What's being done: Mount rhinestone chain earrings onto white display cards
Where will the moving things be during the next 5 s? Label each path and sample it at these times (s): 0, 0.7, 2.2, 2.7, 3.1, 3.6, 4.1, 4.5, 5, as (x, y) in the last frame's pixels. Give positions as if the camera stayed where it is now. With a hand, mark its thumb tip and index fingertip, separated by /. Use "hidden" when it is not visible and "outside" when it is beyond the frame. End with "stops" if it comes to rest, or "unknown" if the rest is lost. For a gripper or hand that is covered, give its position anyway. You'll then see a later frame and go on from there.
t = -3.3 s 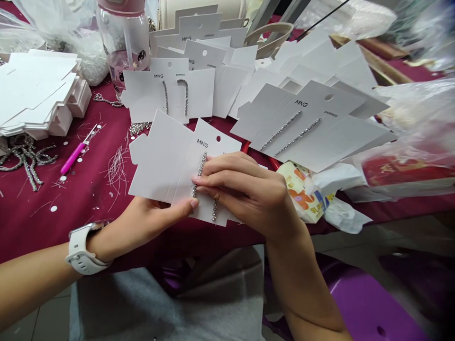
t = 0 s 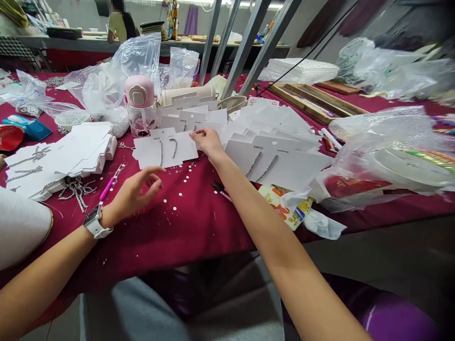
white display card with rhinestone earrings: hidden (178, 155) (176, 240) (176, 246) (175, 247) (175, 248) (175, 249) (175, 250) (173, 234)
left hand: (161, 184)/(165, 172) (130, 153)/(131, 146) (167, 213)/(179, 209) (167, 219)/(180, 215) (168, 220)/(181, 216) (168, 221)/(181, 217) (168, 221)/(181, 218) (168, 222)/(180, 218) (168, 207)/(176, 204)

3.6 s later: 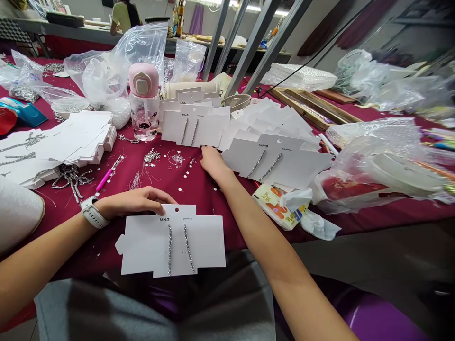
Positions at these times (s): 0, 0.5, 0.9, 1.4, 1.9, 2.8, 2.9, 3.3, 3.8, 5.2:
white display card with rhinestone earrings: (173, 242) (174, 242) (174, 243) (173, 226) (160, 181) (182, 237) (186, 251) (185, 268) (186, 266) (193, 228)
left hand: (167, 214)/(180, 211) (167, 214)/(181, 212) (167, 214)/(180, 212) (168, 200)/(176, 197) (153, 162)/(158, 155) (180, 201)/(184, 202) (185, 216)/(189, 217) (187, 240)/(195, 240) (187, 240)/(195, 240) (179, 201)/(185, 201)
right hand: (205, 158)/(198, 152) (198, 164)/(191, 158) (196, 161)/(184, 147) (192, 146)/(184, 144) (209, 142)/(202, 141) (190, 137)/(185, 141) (164, 154)/(161, 154) (156, 170)/(143, 172) (154, 178)/(154, 177) (184, 121)/(180, 123)

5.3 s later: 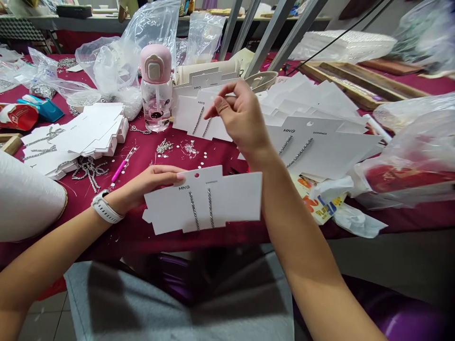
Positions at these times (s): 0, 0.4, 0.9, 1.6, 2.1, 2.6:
white display card with rhinestone earrings: (202, 200) (189, 186) (200, 178) stops
left hand: (190, 177)/(193, 180) (176, 163)/(182, 159) (183, 178)/(189, 168) (181, 179)/(184, 173) stops
right hand: (213, 96)/(211, 98) (215, 166)/(216, 167) (211, 197)/(218, 203) stops

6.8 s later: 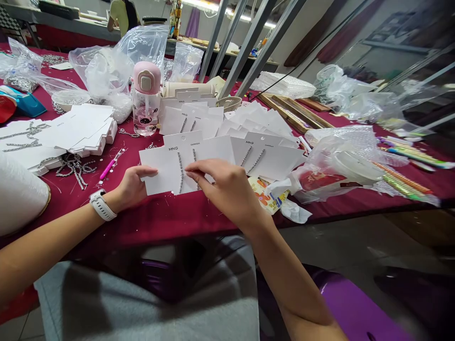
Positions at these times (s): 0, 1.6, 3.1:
right hand: (190, 172)/(184, 174) (183, 165)/(178, 167) (184, 171)/(181, 174)

